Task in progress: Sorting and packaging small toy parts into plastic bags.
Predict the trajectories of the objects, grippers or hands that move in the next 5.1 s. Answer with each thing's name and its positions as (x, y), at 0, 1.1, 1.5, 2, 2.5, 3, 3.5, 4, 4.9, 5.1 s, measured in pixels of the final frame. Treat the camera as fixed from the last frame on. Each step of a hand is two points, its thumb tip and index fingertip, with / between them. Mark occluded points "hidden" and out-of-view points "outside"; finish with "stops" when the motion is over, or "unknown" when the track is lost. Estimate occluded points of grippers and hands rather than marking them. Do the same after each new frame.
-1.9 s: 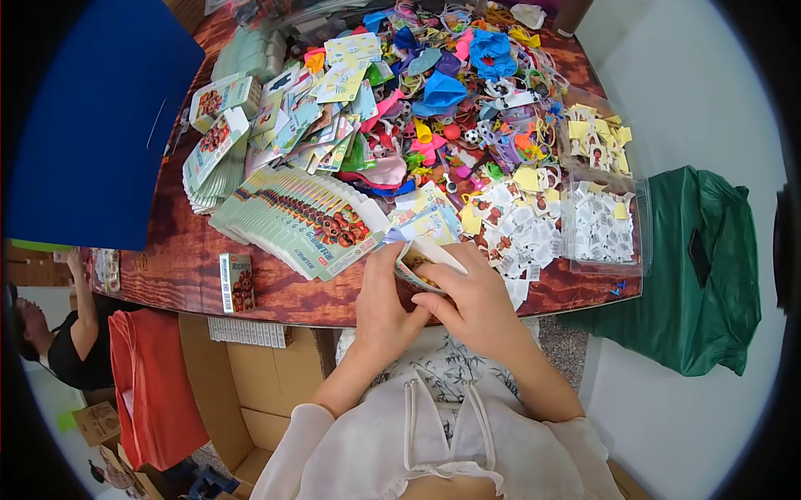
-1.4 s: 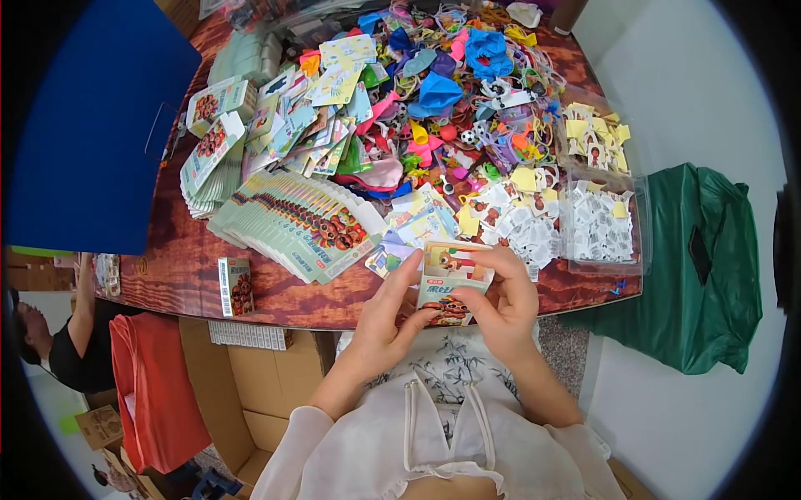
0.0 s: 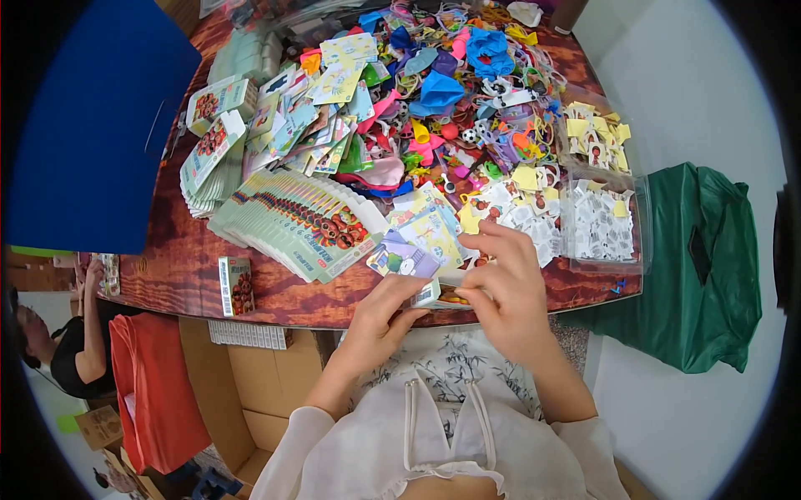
small green printed carton: (441, 295) (445, 295) (435, 306) (431, 306) (441, 308) (442, 311) (444, 314) (442, 320) (433, 327) (435, 323)
left hand: (420, 313)/(426, 282) (421, 320)/(421, 266) (425, 327)/(421, 295) (414, 323)/(414, 295) (417, 320)/(423, 279) (422, 320)/(424, 282) (425, 320)/(423, 276) (421, 323)/(430, 277) (424, 326)/(427, 277) (418, 328)/(417, 279)
right hand: (468, 291)/(475, 284) (464, 301)/(462, 284) (455, 315)/(454, 306) (451, 311)/(448, 301) (461, 302)/(458, 283) (464, 299)/(464, 283) (456, 296)/(457, 284) (460, 309)/(456, 293) (448, 307)/(440, 296) (445, 307)/(439, 297)

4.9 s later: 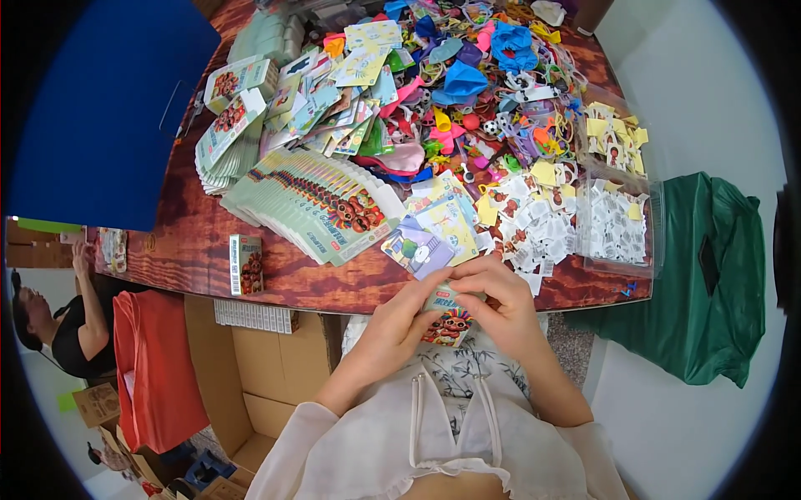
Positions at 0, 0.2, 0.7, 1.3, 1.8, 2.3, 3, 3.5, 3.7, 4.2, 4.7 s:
small green printed carton: (446, 316) (447, 313) (448, 318) (449, 323) (453, 321) (455, 326) (437, 302) (429, 290) (420, 291) (425, 273) (409, 260)
left hand: (437, 315)/(443, 265) (430, 317)/(432, 267) (437, 321)/(441, 274) (438, 324)/(446, 282) (441, 326)/(450, 282) (443, 327)/(451, 289) (426, 320)/(428, 269) (425, 310)/(420, 261) (422, 308)/(416, 259) (421, 294)/(411, 247) (409, 282)/(393, 231)
right hand: (462, 298)/(455, 286) (459, 297)/(454, 286) (466, 304)/(460, 293) (466, 304)/(462, 296) (470, 305)/(469, 299) (473, 304)/(472, 302) (455, 288)/(448, 268) (455, 294)/(442, 255) (451, 294)/(438, 257) (446, 272)/(441, 237) (445, 258)/(435, 229)

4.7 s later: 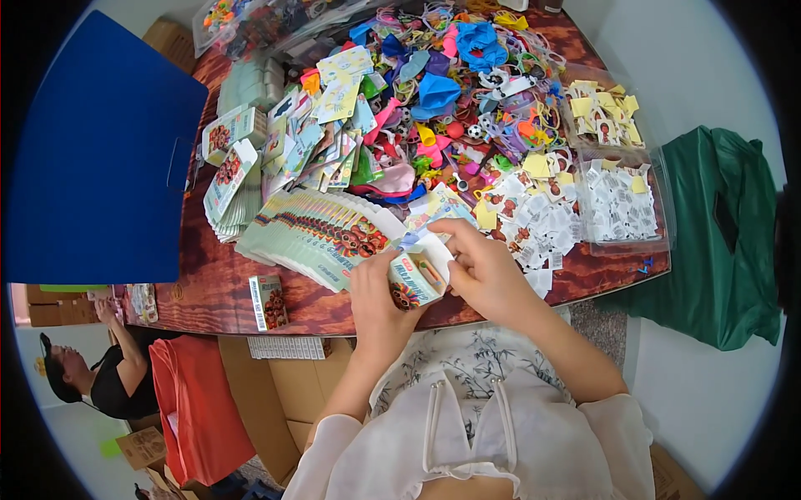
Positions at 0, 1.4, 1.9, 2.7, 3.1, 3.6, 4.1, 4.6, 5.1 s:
small green printed carton: (417, 276) (379, 310) (375, 305) (365, 344) (352, 310) (374, 306) (389, 274) (423, 297) (443, 307)
left hand: (423, 296)/(396, 251) (407, 288)/(359, 280) (398, 281)/(357, 278) (382, 288)/(301, 298) (393, 266)/(301, 282) (408, 280)/(335, 272) (418, 289)/(368, 254) (418, 301)/(380, 248) (433, 311)/(412, 266)
right hand: (450, 269)/(435, 242) (407, 337)/(404, 322) (402, 337)/(413, 327) (396, 370)/(413, 367) (399, 325)/(406, 316) (420, 327)/(425, 324) (421, 285)/(424, 280) (446, 277)/(445, 261) (468, 283)/(459, 275)

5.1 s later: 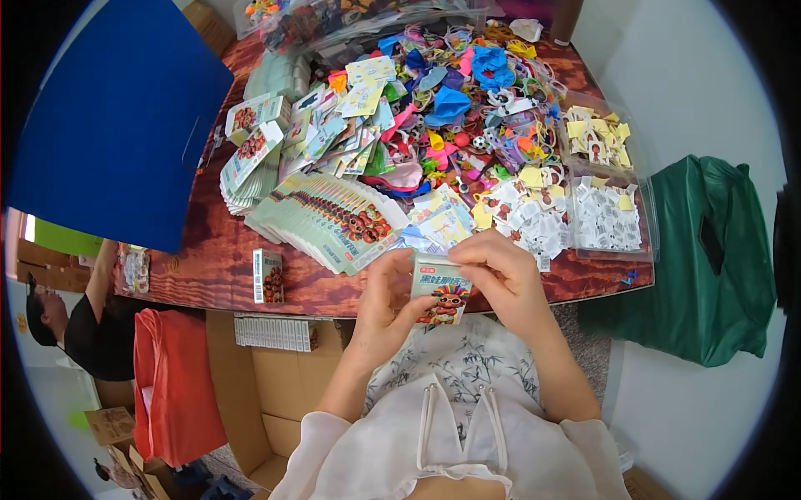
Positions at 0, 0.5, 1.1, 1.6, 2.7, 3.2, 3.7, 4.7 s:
small green printed carton: (439, 290) (436, 290) (433, 289) (436, 299) (448, 308) (452, 310) (442, 306) (265, 261)
left hand: (429, 296)/(414, 251) (423, 291)/(416, 255) (420, 280)/(419, 247) (425, 289)/(421, 257) (433, 298)/(439, 274) (435, 298)/(443, 277) (425, 290)/(426, 268) (271, 282)/(249, 242)
right hand: (464, 268)/(457, 260) (453, 266)/(451, 261) (449, 278)/(437, 260) (446, 272)/(444, 270) (457, 285)/(457, 281) (459, 286)/(458, 283) (457, 286)/(451, 272) (647, 286)/(510, 307)

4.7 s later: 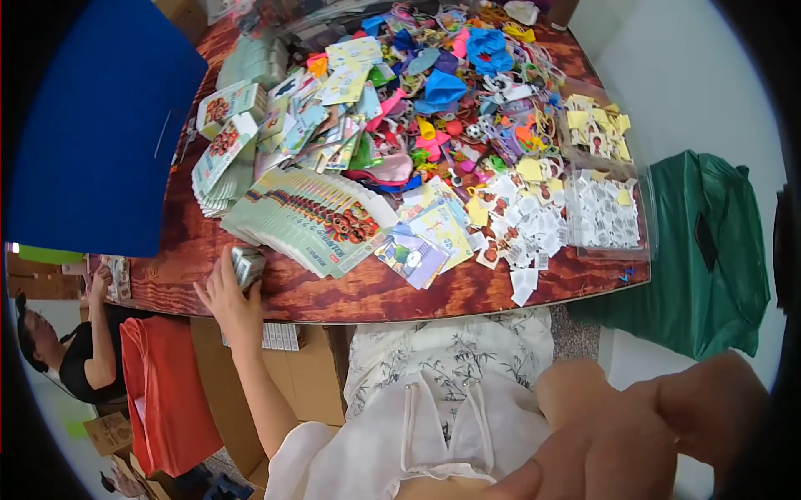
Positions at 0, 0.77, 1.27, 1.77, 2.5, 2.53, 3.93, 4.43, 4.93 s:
small green printed carton: (243, 266) (227, 277) stops
small green printed carton: (357, 234) (357, 234) (357, 234) (357, 234) (337, 230) (336, 231) (425, 305) (432, 300) (445, 320)
right hand: (685, 361)/(546, 397) (465, 297)/(437, 312) (448, 307)/(430, 317) (401, 279)/(391, 256) (360, 224)/(340, 204) (356, 224)/(337, 206) (439, 288)/(426, 278) (450, 284)/(450, 258) (448, 283)/(446, 275)

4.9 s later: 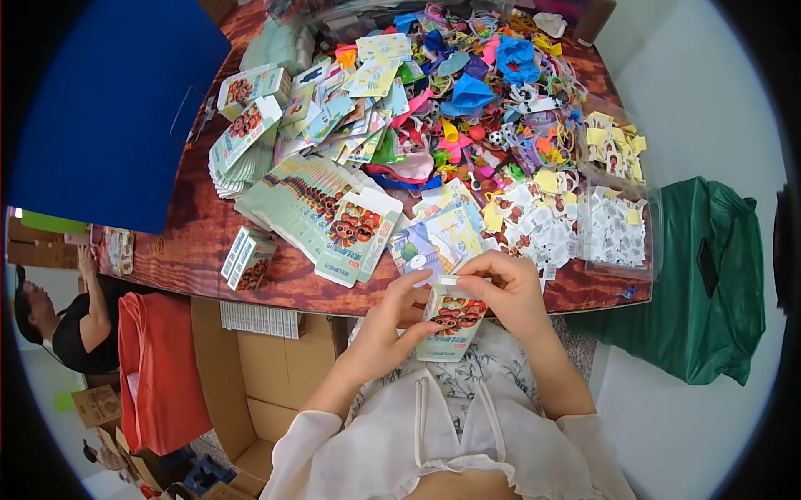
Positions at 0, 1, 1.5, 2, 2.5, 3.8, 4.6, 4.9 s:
small green printed carton: (452, 320) (440, 321) (438, 303) (414, 275) (419, 269) (417, 277) (418, 264) (432, 263)
yellow illustrated card: (454, 234) (454, 234) (454, 234) (451, 240) (479, 196) (455, 247) (437, 249) hidden
left hand: (434, 327)/(426, 272) (431, 325)/(439, 272) (417, 316)/(418, 260) (423, 307)/(399, 251) (419, 298)/(396, 246) (413, 299)/(394, 248) (409, 293)/(390, 241) (419, 293)/(403, 240)
right hand: (460, 284)/(460, 276) (466, 304)/(454, 288) (468, 279)/(459, 263) (460, 243)/(441, 206) (504, 191)/(510, 193) (474, 236)/(475, 239) (448, 264)/(456, 259) (485, 253)/(477, 239)

